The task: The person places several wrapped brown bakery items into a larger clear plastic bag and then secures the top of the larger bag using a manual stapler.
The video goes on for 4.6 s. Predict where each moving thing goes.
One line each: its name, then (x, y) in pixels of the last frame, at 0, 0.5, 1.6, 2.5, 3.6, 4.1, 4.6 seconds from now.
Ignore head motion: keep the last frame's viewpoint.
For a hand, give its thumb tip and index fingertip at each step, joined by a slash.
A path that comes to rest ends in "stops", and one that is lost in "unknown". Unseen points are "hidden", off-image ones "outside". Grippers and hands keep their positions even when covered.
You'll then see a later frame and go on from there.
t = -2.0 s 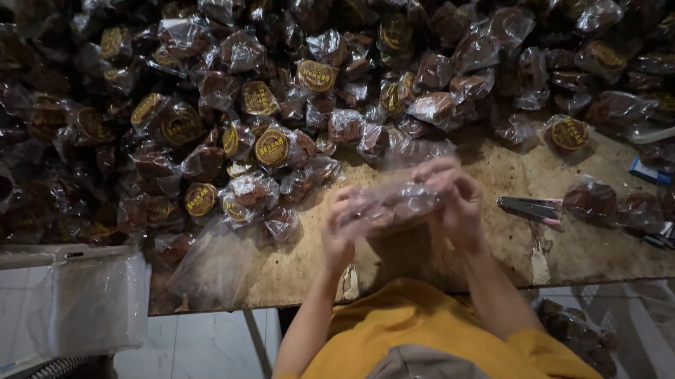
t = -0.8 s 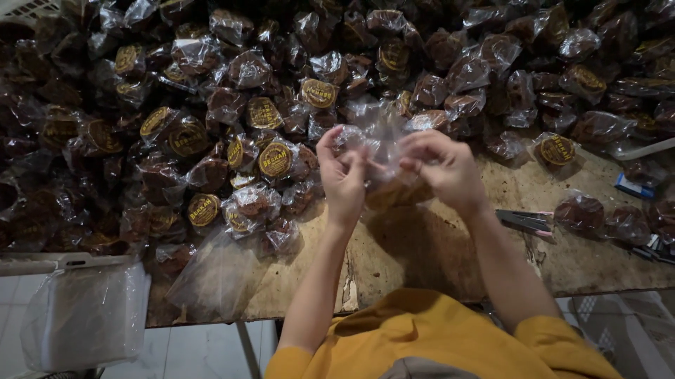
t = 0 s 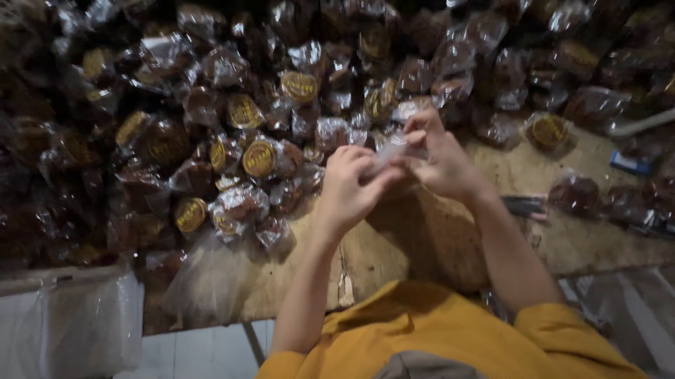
clear plastic bag filled with brown cakes: (392, 168) (401, 176) (398, 187) (402, 182) (370, 183) (506, 281) (558, 334)
black and pink stapler: (524, 206) (524, 206) (524, 206) (507, 197) (461, 190) (476, 212) (476, 212)
left hand: (396, 180)/(379, 176) (378, 173)/(394, 163) (398, 208)/(387, 188) (396, 197)/(392, 197) (381, 212)/(349, 190) (457, 285)/(438, 246) (282, 275)/(275, 263)
right hand: (394, 169)/(400, 135) (419, 166)/(400, 149) (411, 198)/(408, 187) (491, 199)/(501, 188) (457, 201)/(452, 179) (523, 271)/(515, 220) unknown

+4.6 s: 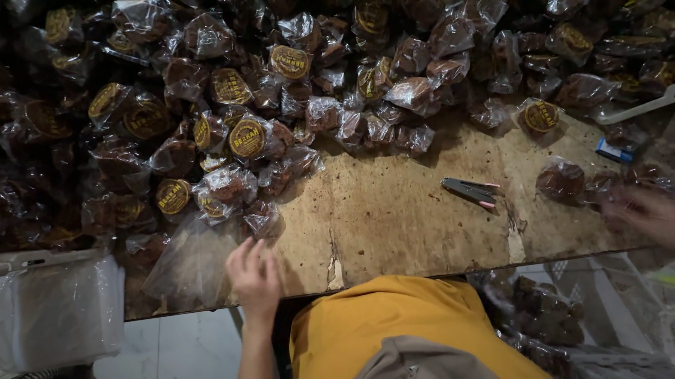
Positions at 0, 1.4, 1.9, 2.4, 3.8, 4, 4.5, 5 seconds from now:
large clear plastic bag: (195, 263) (210, 246) (83, 190) (305, 229) (279, 209) (284, 209) (305, 176) (293, 180)
wrapped brown cake with gold label: hidden (370, 172) (370, 172) (370, 172) (379, 204) (395, 236) (362, 223) (326, 208)
left hand: (272, 253)/(264, 240) (220, 264)/(207, 253) (99, 218)/(121, 221) (398, 263)/(382, 256) (337, 231)/(335, 202) (342, 231)/(346, 227) (348, 233)/(354, 206) (352, 235)/(349, 215)

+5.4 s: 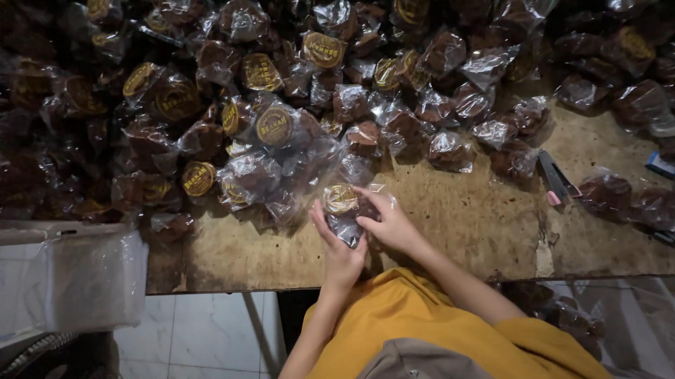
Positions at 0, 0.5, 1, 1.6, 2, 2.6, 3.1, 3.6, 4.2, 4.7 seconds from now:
large clear plastic bag: (311, 174) (330, 163) (320, 168) (324, 171) (320, 175) (313, 173) (315, 173) (316, 188) (321, 198) (320, 192)
wrapped brown cake with gold label: (342, 205) (349, 215) (351, 209) hidden hidden hidden (326, 213) (334, 204) (345, 222) hidden
wrapped brown cake with gold label: (412, 67) (412, 67) (416, 75) (402, 151) (411, 241) (395, 225) (368, 196) (364, 190) (362, 187) (349, 182)
left hand: (366, 234)/(307, 211) (367, 233)/(337, 193) (380, 227)/(332, 190) (373, 216)/(368, 187) (381, 211)/(385, 187) (383, 210)/(383, 183) (382, 203)/(382, 180) (326, 195)/(325, 180) (331, 211)/(308, 183) (354, 204)/(331, 171)
right hand: (355, 222)/(355, 190) (357, 217)/(344, 201) (430, 87)/(384, 60) (391, 179)/(401, 144) (422, 246)/(393, 223) (388, 209)/(383, 193) (368, 219)/(367, 200) (371, 204)/(379, 172) (357, 198)/(376, 196) (366, 218)/(363, 209)

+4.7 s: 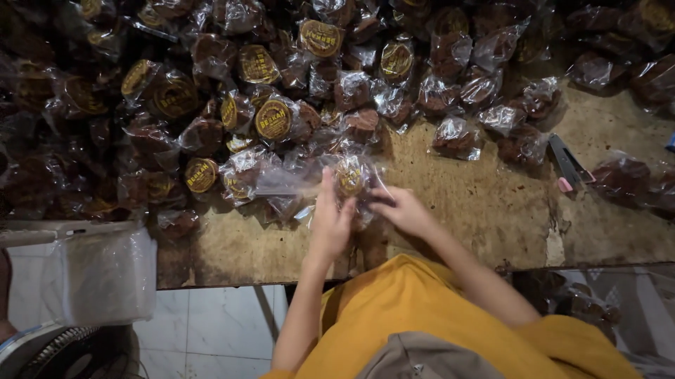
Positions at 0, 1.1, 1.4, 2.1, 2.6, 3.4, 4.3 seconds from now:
large clear plastic bag: (322, 187) (309, 176) (301, 180) (298, 189) (302, 197) (307, 188) (371, 196)
wrapped brown cake with gold label: hidden hidden hidden (308, 198) (309, 211) (313, 208) (328, 183)
wrapped brown cake with gold label: (350, 177) (346, 169) (336, 168) (340, 179) (343, 186) (344, 182) (350, 154)
wrapped brown cake with gold label: (397, 60) (397, 60) (397, 60) (363, 109) (391, 167) (383, 218) (355, 195)
left hand: (355, 198)/(332, 166) (358, 194)/(366, 165) (364, 214)/(358, 170) (367, 212)/(346, 159) (354, 229)/(354, 182) (379, 209)/(376, 190) (454, 288)/(446, 289)
right hand: (369, 212)/(367, 202) (366, 204)/(361, 198) (368, 198)/(362, 191) (351, 100)/(366, 104) (389, 184)/(385, 157) (369, 219)/(366, 203) (358, 200)/(385, 164)

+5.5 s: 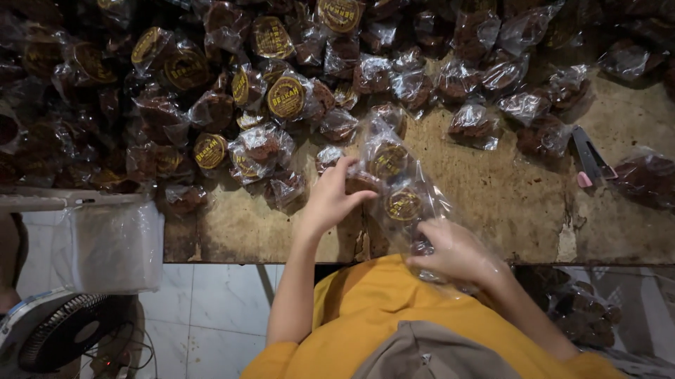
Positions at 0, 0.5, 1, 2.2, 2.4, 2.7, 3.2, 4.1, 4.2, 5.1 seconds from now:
large clear plastic bag: (406, 205) (402, 201) (385, 184) (385, 170) (381, 172) (368, 168) (374, 184) (415, 205) (409, 198) (395, 189)
wrapped brown cake with gold label: (364, 177) (374, 185) (364, 184) (360, 181) (359, 184) (348, 183) (346, 190) (390, 217) (387, 211) (345, 170)
wrapped brown cake with gold label: (388, 159) (381, 152) (370, 147) (368, 138) (360, 138) (351, 134) (348, 144) (387, 173) (388, 169) (372, 146)
wrapped brown cake with gold label: (403, 204) (413, 175) (406, 163) (408, 159) (396, 156) (380, 152) (384, 166) (428, 194) (430, 190) (401, 178)
left hand: (378, 196)/(360, 168) (355, 168)/(350, 156) (351, 179)/(342, 163) (346, 171)/(339, 162) (350, 173)/(344, 169) (338, 172)/(332, 170) (340, 190)/(303, 184) (328, 183)/(325, 167) (369, 199)/(363, 177) (344, 155)/(342, 152)
right hand: (408, 268)/(420, 236) (415, 234)/(412, 200) (387, 218)/(391, 183) (404, 192)/(417, 171) (387, 194)/(400, 168) (376, 220)/(369, 177) (370, 218)/(373, 200) (432, 234)/(437, 222) (429, 235)/(439, 218) (381, 221)/(377, 206)

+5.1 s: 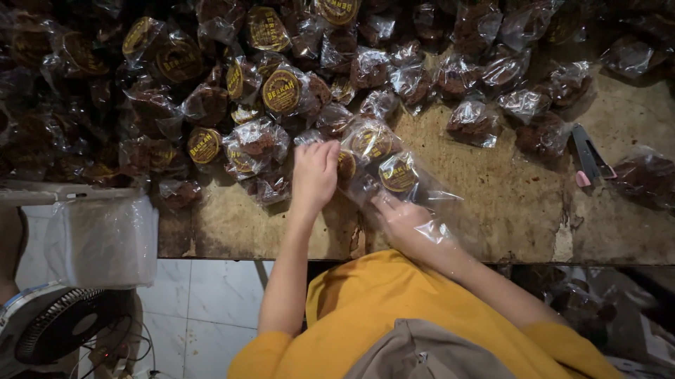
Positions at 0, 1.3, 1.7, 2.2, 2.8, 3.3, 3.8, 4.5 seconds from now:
large clear plastic bag: (392, 184) (385, 180) (382, 182) (379, 182) (382, 182) (376, 190) (387, 189) (381, 190)
wrapped brown cake with gold label: (343, 165) (337, 164) (330, 159) (328, 163) hidden hidden hidden (322, 171)
wrapped brown cake with gold label: (370, 141) (369, 139) (365, 142) (361, 139) (367, 136) (364, 148) (362, 141) (346, 141)
wrapped brown cake with gold label: (399, 174) (388, 177) (381, 173) (380, 174) (378, 175) (369, 181) (385, 178) (364, 173)
left hand: (342, 150)/(340, 146) (333, 184)/(313, 142) (381, 198)/(373, 161) (405, 199)/(379, 156) (356, 162)/(356, 143) (358, 161)/(350, 133) (397, 169)/(389, 135) (317, 101)/(283, 68)
right hand: (378, 217)/(374, 201) (396, 219)/(405, 198) (387, 210)/(392, 190) (381, 200)/(390, 206) (379, 204)/(395, 173) (388, 198)/(372, 165) (399, 211)/(402, 201) (569, 248)/(550, 235)

